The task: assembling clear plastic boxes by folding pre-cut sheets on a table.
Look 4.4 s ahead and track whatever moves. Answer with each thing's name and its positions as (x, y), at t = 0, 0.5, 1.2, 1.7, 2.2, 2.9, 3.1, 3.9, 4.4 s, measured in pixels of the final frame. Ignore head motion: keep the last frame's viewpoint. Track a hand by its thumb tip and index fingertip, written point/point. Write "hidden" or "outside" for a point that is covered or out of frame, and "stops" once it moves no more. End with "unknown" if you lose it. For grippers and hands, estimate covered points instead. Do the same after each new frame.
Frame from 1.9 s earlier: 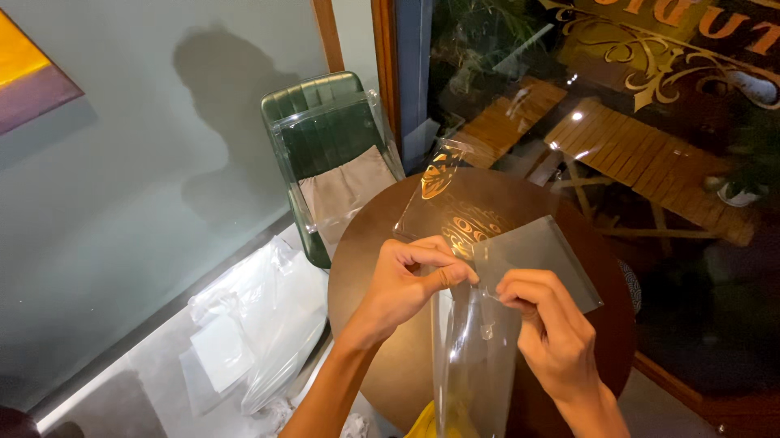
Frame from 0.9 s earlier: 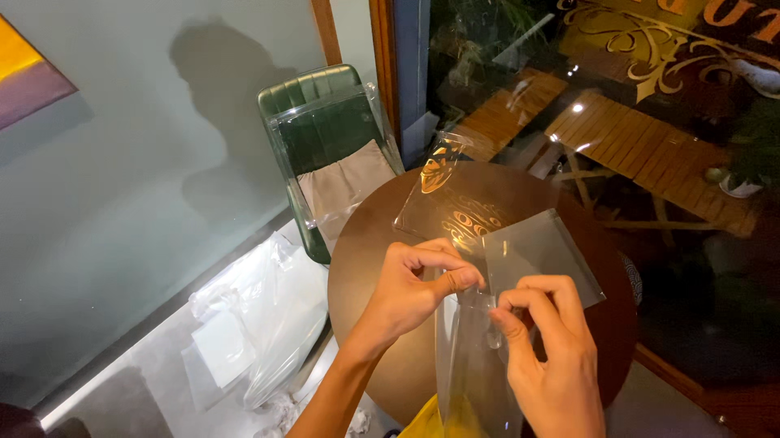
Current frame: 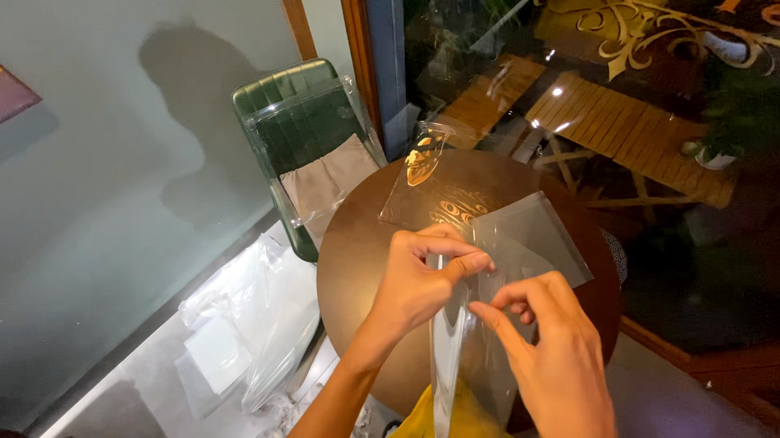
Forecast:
long clear plastic box sheet: (487, 304) (489, 300) (494, 300) (487, 297) (475, 302) (462, 302) (465, 305) (474, 302) (467, 307)
thin protective plastic film: (492, 322) (499, 318) (503, 317) (499, 320) (497, 322) (495, 319) (510, 323) (508, 309) (522, 279)
left hand: (488, 255)/(492, 262) (482, 255)/(483, 261) (498, 261)/(504, 270) (472, 251)/(474, 261) (444, 246)/(447, 254) (410, 251)/(416, 257) (413, 260)/(418, 265) (445, 315)/(433, 329) (430, 314)/(423, 329)
right hand: (478, 311)/(499, 304) (487, 333)/(502, 320) (490, 319)/(516, 340) (500, 316)/(499, 341) (473, 375)/(498, 365) (497, 329)/(505, 265) (517, 320)/(520, 270) (511, 297)/(503, 304) (512, 264)/(498, 257)

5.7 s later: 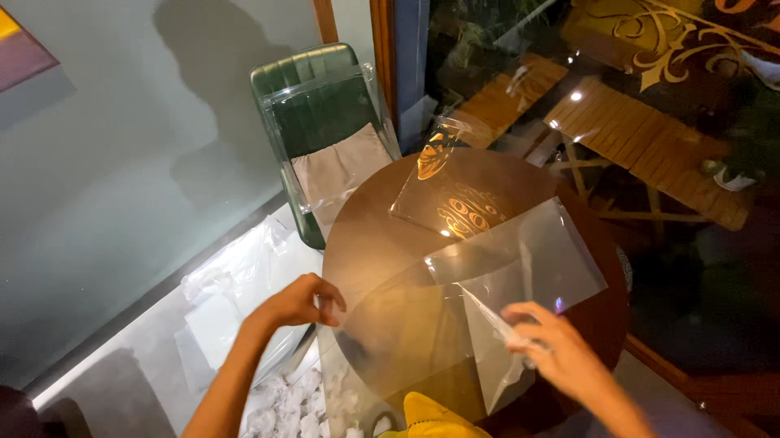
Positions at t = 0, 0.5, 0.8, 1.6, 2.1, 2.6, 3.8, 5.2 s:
long clear plastic box sheet: (451, 310) (460, 327) (462, 336) (459, 345) (450, 351) (453, 346) (489, 352) (479, 344)
thin protective plastic film: (502, 331) (504, 335) (517, 323) (552, 335) (583, 351) (592, 355) (598, 361) (613, 361)
left hand: (335, 322)/(343, 311) (442, 320)/(424, 313) (442, 323)/(429, 316) (433, 330)/(419, 325) (393, 318)/(375, 311) (384, 313)/(367, 307) (496, 303)/(489, 306) (422, 252)/(414, 257)
right hand: (510, 345)/(503, 336) (506, 316)/(505, 315) (475, 335)/(499, 296) (554, 306)/(550, 284) (582, 324)/(578, 336) (598, 312)/(598, 311) (563, 309)/(533, 279) (591, 329)/(604, 331)

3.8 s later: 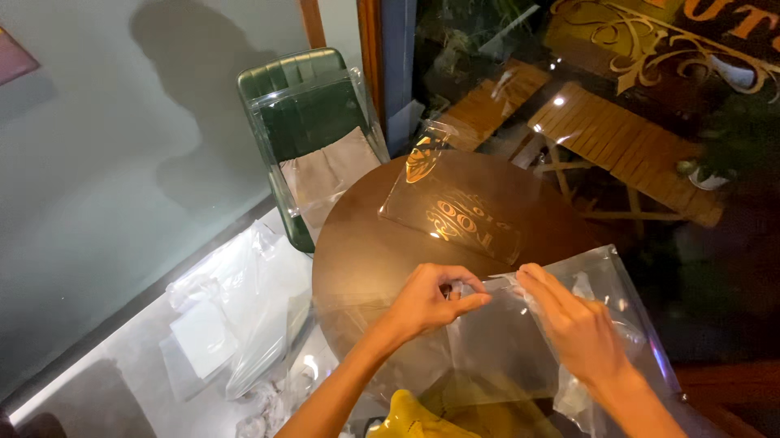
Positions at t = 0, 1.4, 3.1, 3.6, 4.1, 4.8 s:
long clear plastic box sheet: (481, 347) (471, 340) (445, 350) (429, 347) (439, 347) (437, 344)
thin protective plastic film: (585, 353) (598, 353) (473, 432) hidden hidden hidden
left hand: (487, 298)/(480, 302) (414, 250)/(407, 255) (415, 293)/(406, 297) (443, 296)/(442, 294) (458, 300)/(456, 287) (446, 337)/(449, 319)
right hand: (551, 303)/(522, 275) (578, 323)/(591, 325) outside/(478, 429) unknown

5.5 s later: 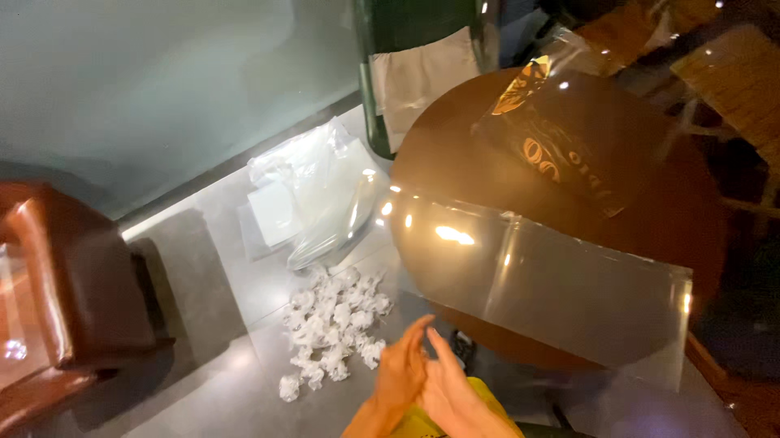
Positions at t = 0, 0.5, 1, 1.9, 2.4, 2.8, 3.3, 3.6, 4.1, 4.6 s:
long clear plastic box sheet: (502, 274) (502, 274) (502, 274) (523, 267) (512, 273) (518, 264) stops
left hand: (412, 337)/(425, 318) (341, 333)/(316, 329) (363, 363)/(362, 368) (520, 247)/(525, 213) (514, 224)/(508, 218) (513, 217)/(512, 215) (503, 226)/(505, 218) stops
right hand: (428, 334)/(402, 349) (494, 375)/(473, 370) unknown

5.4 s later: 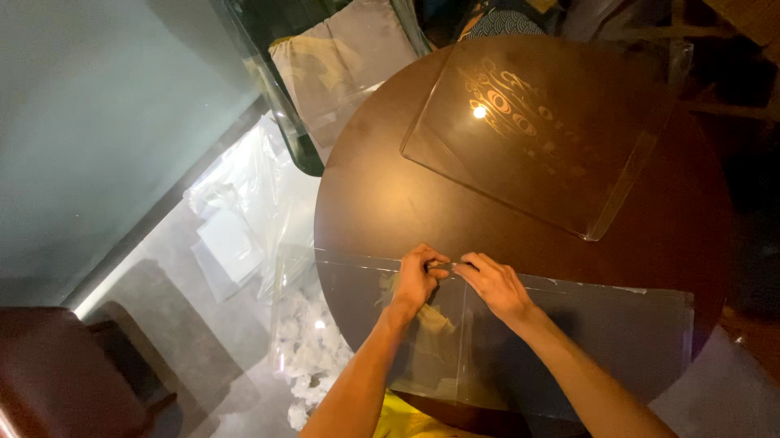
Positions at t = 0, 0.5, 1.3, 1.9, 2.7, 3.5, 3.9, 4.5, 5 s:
left hand: (448, 273)/(448, 265) (448, 274)/(448, 265) (447, 272)/(447, 264) (447, 272)/(447, 262) (471, 341)/(475, 345) (469, 298)/(470, 294) (471, 293)/(471, 291) (472, 309)/(475, 303) (469, 316)/(473, 313)
right hand: (461, 272)/(458, 273) (476, 268)/(470, 275) (470, 267)/(464, 272) (487, 268)/(484, 269) (487, 319)/(483, 314) (479, 280)/(475, 278) (476, 282)/(476, 276) (483, 277)/(477, 283) (489, 268)/(477, 277)

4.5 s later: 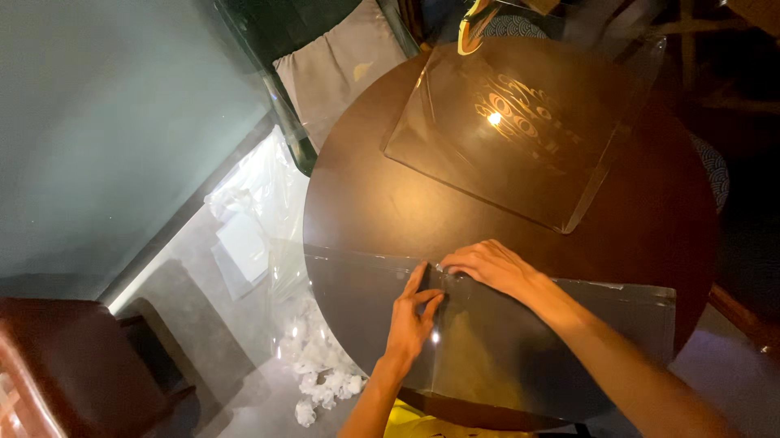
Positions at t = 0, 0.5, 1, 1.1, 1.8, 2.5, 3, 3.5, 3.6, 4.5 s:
left hand: (440, 296)/(445, 291) (440, 304)/(445, 301) (440, 308)/(446, 305) (439, 308)/(445, 305) (480, 328)/(484, 326) (509, 349)/(504, 360) (522, 362)/(516, 371) (538, 361)/(538, 361) (538, 357)/(538, 358) (524, 391)/(551, 377)
right hand: (452, 266)/(447, 271) (465, 260)/(452, 268) (455, 262)/(454, 267) (465, 258)/(456, 266) (479, 316)/(475, 324) (606, 301)/(607, 286) (620, 284)/(616, 285) (609, 293)/(592, 289) (567, 338)/(553, 338) (544, 373)/(544, 363)

